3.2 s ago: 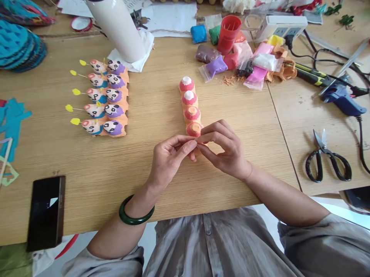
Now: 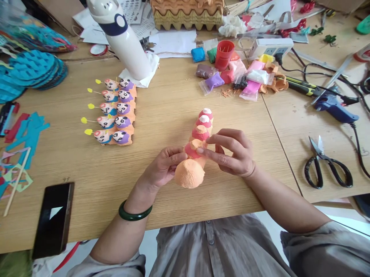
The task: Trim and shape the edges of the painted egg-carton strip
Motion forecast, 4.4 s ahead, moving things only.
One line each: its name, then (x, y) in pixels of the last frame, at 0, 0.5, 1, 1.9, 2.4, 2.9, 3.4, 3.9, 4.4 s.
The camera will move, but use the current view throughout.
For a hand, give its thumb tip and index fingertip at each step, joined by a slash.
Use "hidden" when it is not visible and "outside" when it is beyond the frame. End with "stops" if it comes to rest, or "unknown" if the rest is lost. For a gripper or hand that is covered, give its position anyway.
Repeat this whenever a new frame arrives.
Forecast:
orange egg-carton strip with pink and white clay: hidden (202, 139) (189, 123) (195, 128) (195, 129) (194, 130) (197, 126) (194, 130) (194, 127)
right hand: (215, 146)/(195, 153) (223, 143)/(208, 142) (203, 142)/(198, 142) (193, 149)/(200, 152) (193, 151)/(199, 154) (191, 154)/(199, 154) (195, 147)/(202, 149) (191, 153)/(199, 152) (194, 148)/(201, 150)

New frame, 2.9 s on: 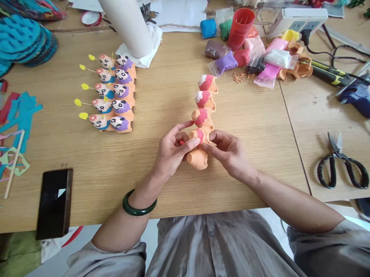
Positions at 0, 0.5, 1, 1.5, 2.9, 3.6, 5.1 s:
orange egg-carton strip with pink and white clay: (202, 119) (206, 113) (203, 118) (203, 115) (199, 109) stops
left hand: (201, 138)/(194, 123) (201, 137)/(200, 135) (201, 141)/(196, 140) (200, 139)/(199, 140) (196, 129)/(186, 146) (198, 131)/(191, 148) (198, 132)/(192, 147)
right hand: (199, 145)/(207, 146) (204, 138)/(210, 141) (199, 145)/(206, 144) (202, 139)/(209, 141) (208, 134)/(209, 143) (207, 138)/(210, 144) (207, 138)/(206, 141)

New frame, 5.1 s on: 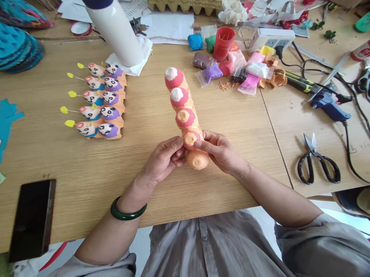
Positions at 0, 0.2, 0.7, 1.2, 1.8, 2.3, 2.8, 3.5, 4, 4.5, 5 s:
left hand: (186, 137)/(181, 152) (183, 134)/(175, 152) (185, 135)/(176, 152) (185, 135)/(177, 153) (187, 138)/(181, 154) (187, 139)/(178, 156) (187, 135)/(175, 155) (186, 138)/(174, 153) (193, 141)/(186, 150) stops
right hand: (193, 142)/(193, 145) (195, 136)/(195, 145) (195, 137)/(197, 145) (191, 143)/(195, 145) (198, 135)/(194, 147) (194, 147)/(192, 154) (193, 139)/(190, 151) (199, 132)/(194, 141) (194, 140)/(198, 144) (195, 138)/(198, 144) (198, 134)/(199, 142)

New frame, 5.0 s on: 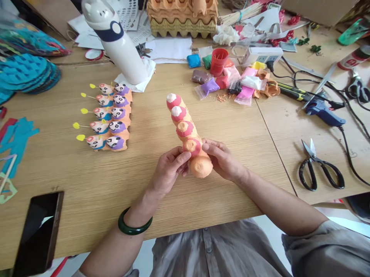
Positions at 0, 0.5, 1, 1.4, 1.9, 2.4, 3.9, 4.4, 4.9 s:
small lump of pink-red clay: hidden hidden (163, 155) (161, 153) (186, 152) (191, 155) (186, 152) hidden hidden
left hand: (193, 150)/(190, 160) (194, 152)/(188, 159) (181, 146)/(178, 153) (177, 143)/(178, 150) (186, 153)/(190, 137) (187, 152)/(191, 142) (187, 150)/(188, 152) (174, 145)/(174, 146) (183, 146)/(177, 155)
right hand: (198, 145)/(199, 151) (199, 139)/(196, 151) (201, 139)/(203, 149) (202, 137)/(201, 144) (198, 150)/(194, 146) (195, 155)/(195, 156) (198, 149)/(200, 153) (198, 140)/(203, 144) (199, 139)/(203, 142)

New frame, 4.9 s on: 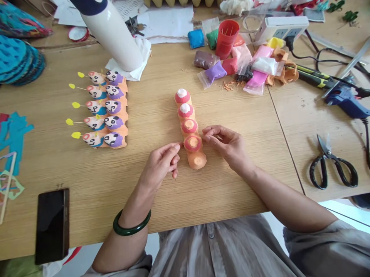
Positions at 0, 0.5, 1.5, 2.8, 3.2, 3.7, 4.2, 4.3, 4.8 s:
orange egg-carton strip with pink and white clay: (189, 127) (189, 133) (193, 140) (188, 133) (190, 131) (190, 135) stops
left hand: (186, 144)/(180, 153) (191, 148)/(177, 164) (191, 152)/(188, 165) (188, 155)/(188, 159) (182, 160)/(193, 169) (193, 159)/(197, 165) (190, 159)/(199, 164) (192, 160)/(200, 165) (188, 158)/(198, 163)
right hand: (203, 137)/(207, 139) (201, 140)/(205, 143) (195, 153)/(194, 156) (195, 148)/(192, 153) (198, 156)/(197, 153) (194, 157)/(194, 154) (197, 155)/(197, 152) (197, 155)/(197, 152) (199, 153)/(198, 151)

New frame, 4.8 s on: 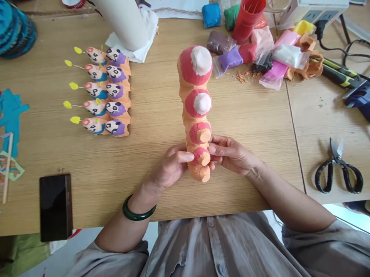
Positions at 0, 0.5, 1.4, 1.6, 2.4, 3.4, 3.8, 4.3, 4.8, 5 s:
orange egg-carton strip with pink and white clay: (198, 129) (197, 129) (192, 135) (196, 134) (198, 132) (194, 136) (196, 133) stops
left hand: (197, 155)/(205, 161) (202, 157)/(205, 160) (204, 159)/(205, 162) (202, 154)/(206, 164) (202, 157)/(207, 161) (204, 158)/(205, 164) (200, 157)/(207, 162) (205, 160)/(207, 160) stops

